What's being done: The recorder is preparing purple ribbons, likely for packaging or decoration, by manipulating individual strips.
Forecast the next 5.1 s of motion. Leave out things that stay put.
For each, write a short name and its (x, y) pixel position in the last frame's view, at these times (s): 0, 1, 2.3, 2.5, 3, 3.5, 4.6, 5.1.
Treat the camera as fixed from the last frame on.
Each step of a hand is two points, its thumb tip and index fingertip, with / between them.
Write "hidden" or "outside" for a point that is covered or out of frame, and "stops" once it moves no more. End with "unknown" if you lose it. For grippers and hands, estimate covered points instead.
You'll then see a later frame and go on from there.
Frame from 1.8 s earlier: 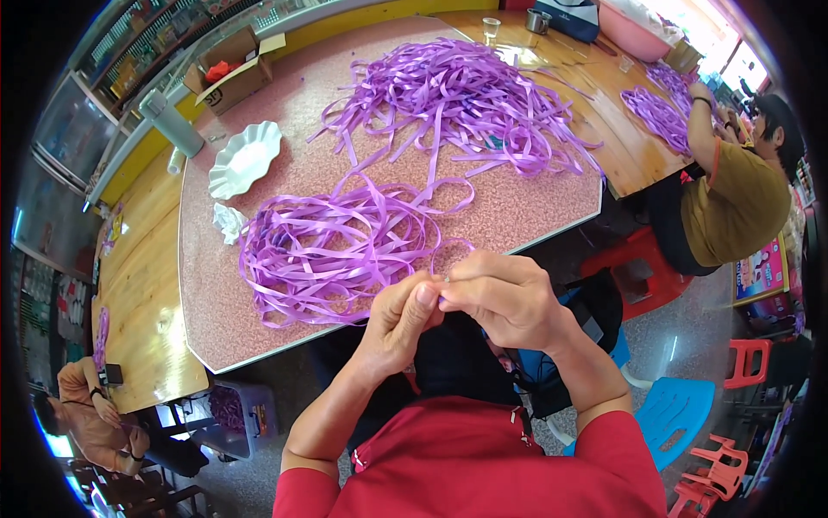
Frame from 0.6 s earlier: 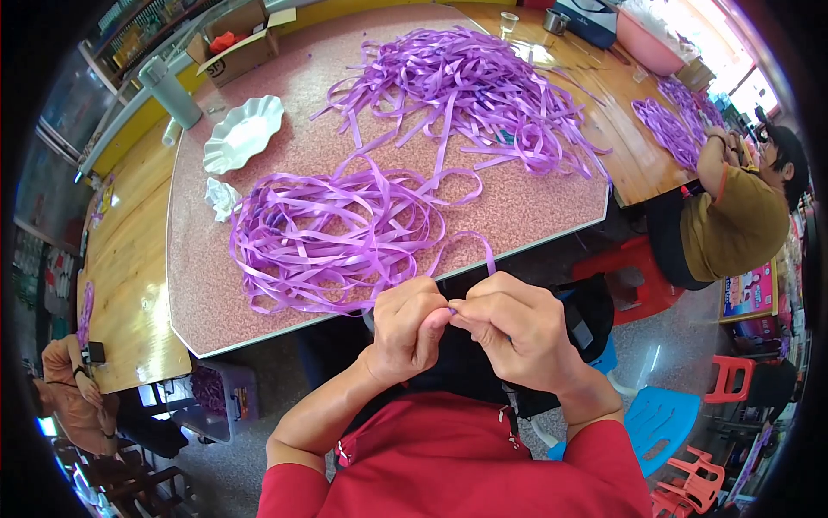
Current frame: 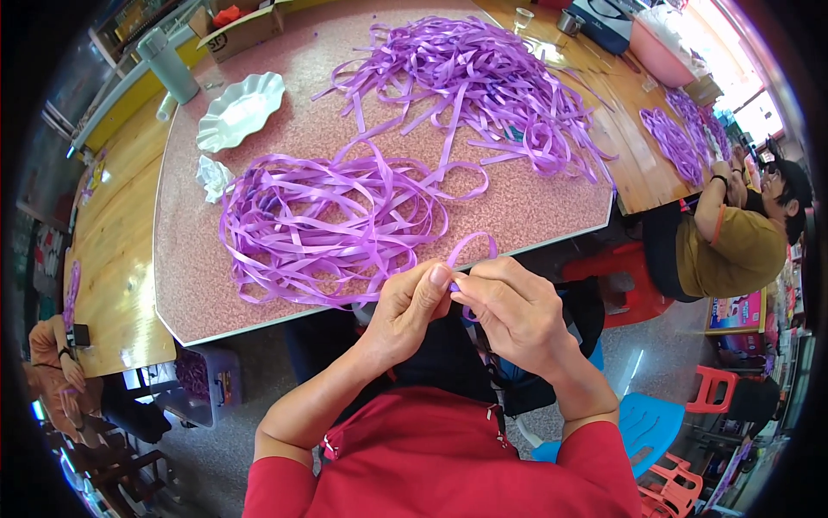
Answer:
purple ribbon strip: (454, 282) (446, 267) (440, 271) (442, 276) (444, 289) (452, 292) hidden hidden
left hand: (438, 267)/(452, 295) (429, 245)/(442, 288) (428, 261)/(448, 286) (427, 264)/(449, 287) (441, 293)/(444, 288) (449, 300)/(448, 286) (213, 150)/(202, 129) (359, 253)/(360, 217)
right hand: (459, 296)/(461, 280) (452, 271)/(452, 254) (443, 280)/(443, 261) (446, 289)/(450, 266) (448, 299)/(450, 278) (459, 301)/(462, 281) (550, 155)/(551, 147) (525, 79)/(529, 81)

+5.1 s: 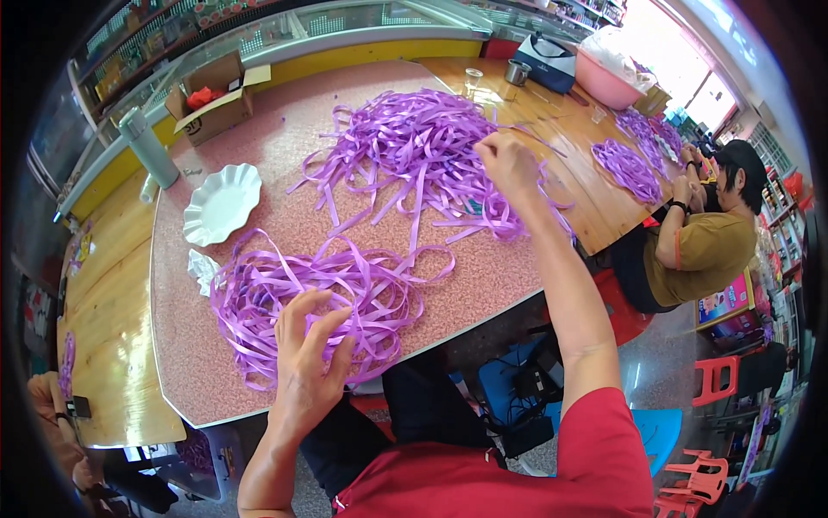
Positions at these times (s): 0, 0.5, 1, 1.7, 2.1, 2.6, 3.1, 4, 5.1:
purple ribbon strip: hidden hidden (501, 175) (415, 257) (449, 263) (431, 284) (399, 323) (404, 250) (404, 315)
left hand: (346, 341)/(343, 311) (351, 347)/(350, 322) (360, 343)/(356, 321) (407, 304)/(387, 252) (404, 297)/(397, 262) (390, 311)/(414, 308) (392, 320)/(394, 323) (230, 230)/(227, 225) (395, 308)/(398, 317)
right hand: (474, 150)/(479, 150) (495, 172)/(506, 175) (497, 163)/(507, 166) (431, 246)/(427, 240) (431, 237)/(410, 228) (457, 252)/(434, 236) (411, 330)/(394, 303) (408, 251)/(411, 247) (415, 321)/(416, 312)

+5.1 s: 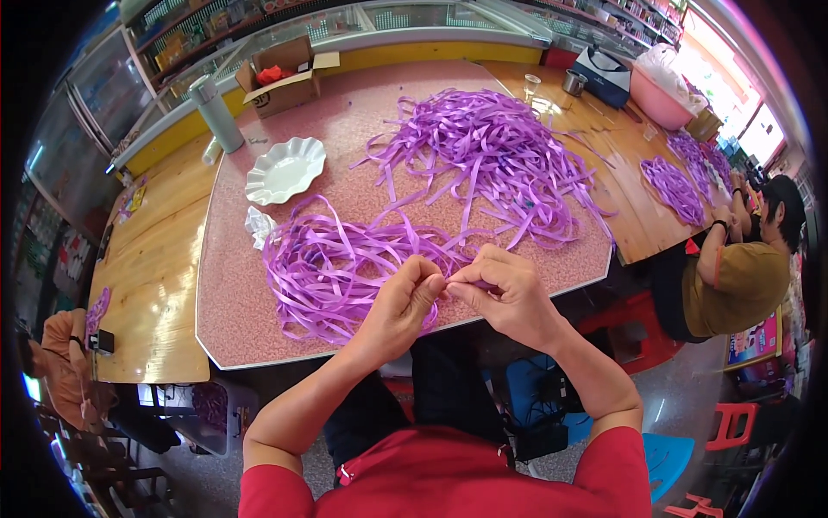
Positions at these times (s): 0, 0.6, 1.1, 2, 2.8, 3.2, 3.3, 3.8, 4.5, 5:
purple ribbon strip: (446, 284) (452, 280) (456, 285) (453, 284) (454, 288) (457, 285) (456, 285) (458, 286) (465, 281) (470, 278)
left hand: (439, 274)/(441, 286) (449, 279)/(448, 288) (437, 301)/(432, 298) (452, 300)/(445, 290) (453, 296)/(452, 284) (453, 292)/(448, 290) (453, 292)/(448, 289) (454, 292)/(449, 289) (454, 289)/(453, 277) (456, 289)/(466, 279)
right hand: (456, 290)/(458, 282) (465, 289)/(463, 278) (466, 278)/(463, 273) (463, 285)/(458, 288) (470, 292)/(460, 287) (465, 288)/(467, 286) (465, 288)/(466, 288) (469, 288)/(468, 288) (474, 277)/(465, 284) (477, 272)/(467, 276)

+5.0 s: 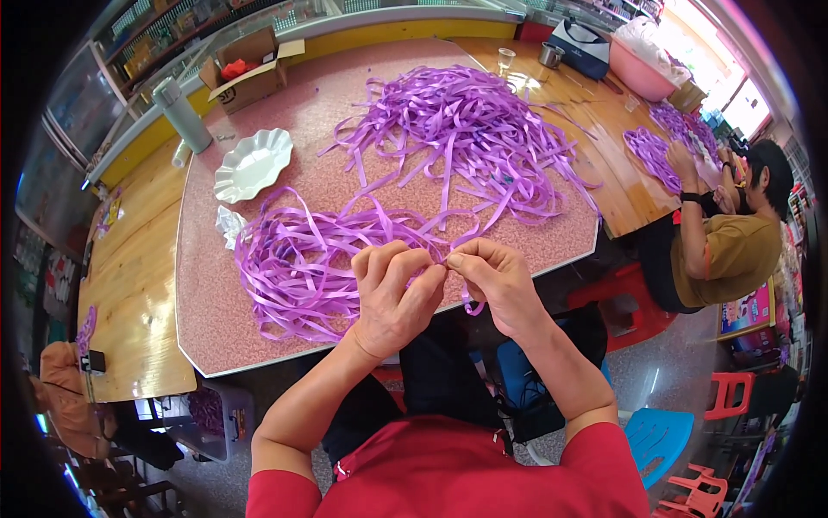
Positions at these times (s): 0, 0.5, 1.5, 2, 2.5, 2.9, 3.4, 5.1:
purple ribbon strip: (448, 262) (452, 256) (449, 271) (452, 274) (450, 281) (451, 280) (455, 282) (480, 240)
left hand: (434, 274)/(442, 264) (438, 265)/(436, 255) (441, 277)/(432, 269) (446, 280)/(435, 273) (439, 281)/(441, 280) (442, 286)/(439, 282) (441, 292)/(435, 287) (337, 258)/(332, 253)
right hand: (454, 255)/(444, 260) (463, 252)/(453, 257) (455, 281)/(453, 270) (461, 281)/(457, 272) (463, 286)/(454, 273) (462, 287)/(455, 272) (468, 291)/(467, 277) (608, 195)/(601, 197)

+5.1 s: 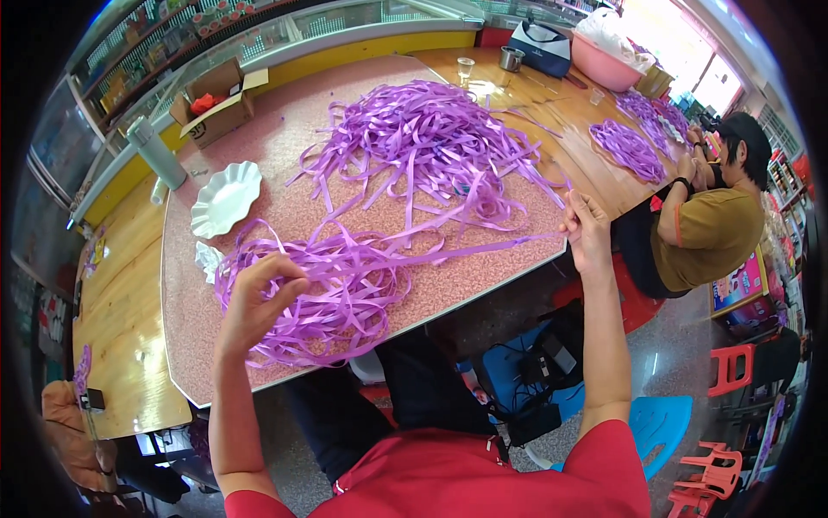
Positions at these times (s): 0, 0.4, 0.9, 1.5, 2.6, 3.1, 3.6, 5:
purple ribbon strip: (446, 254) (435, 256) (386, 315) (363, 304) (375, 304) (375, 307) (387, 308) (380, 304)
left hand: (309, 284)/(304, 280) (302, 305)/(296, 297) (327, 356)/(317, 343) (363, 313)/(361, 307) (361, 298)/(379, 325) (364, 299)/(377, 317) (367, 316)/(369, 316) (362, 305)/(369, 305)
right hand: (576, 192)/(568, 195) (496, 192)/(492, 177) (408, 249)/(404, 248) (367, 308)/(352, 281) (382, 308)/(379, 300) (390, 312)/(381, 303) (402, 310)/(392, 299) (386, 304)/(382, 298)

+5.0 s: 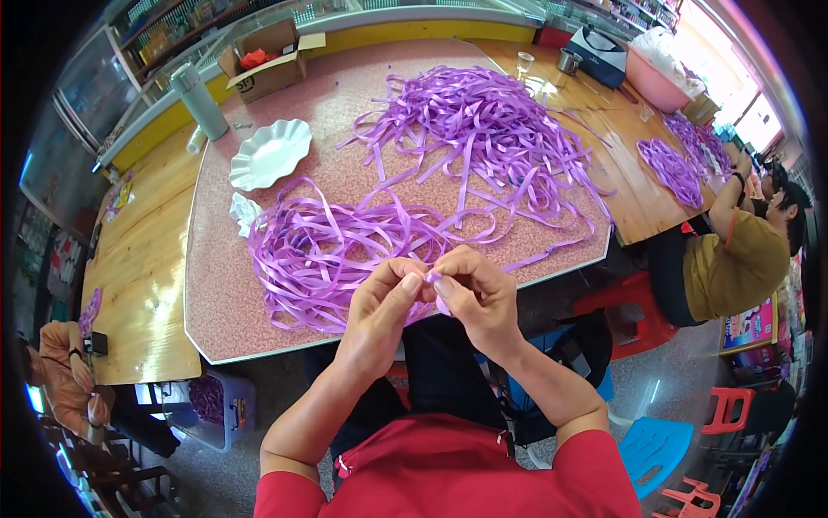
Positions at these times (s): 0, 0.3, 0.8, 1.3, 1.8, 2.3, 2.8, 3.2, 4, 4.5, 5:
purple ribbon strip: (433, 278) (429, 284) (428, 274) (440, 278) (445, 280) (441, 271) (443, 279) (446, 283) (448, 283) (448, 287) (464, 296)
left hand: (415, 276)/(421, 278) (412, 274)/(421, 275) (427, 281)/(424, 275) (426, 280)/(421, 267) (428, 281)/(434, 269) (427, 278)/(424, 268) (437, 286)/(426, 275) (439, 288)/(429, 278) (443, 290)/(433, 284) (443, 293)/(434, 289) (448, 304)/(451, 264)
right hand: (438, 279)/(436, 272) (439, 286)/(436, 278) (441, 280)/(442, 271) (450, 275)/(444, 278) (454, 265)/(445, 272) (452, 272)/(441, 269) (450, 288)/(451, 275) (455, 291)/(452, 282) (457, 291)/(450, 275) (456, 293)/(449, 275) (462, 296)/(457, 286)

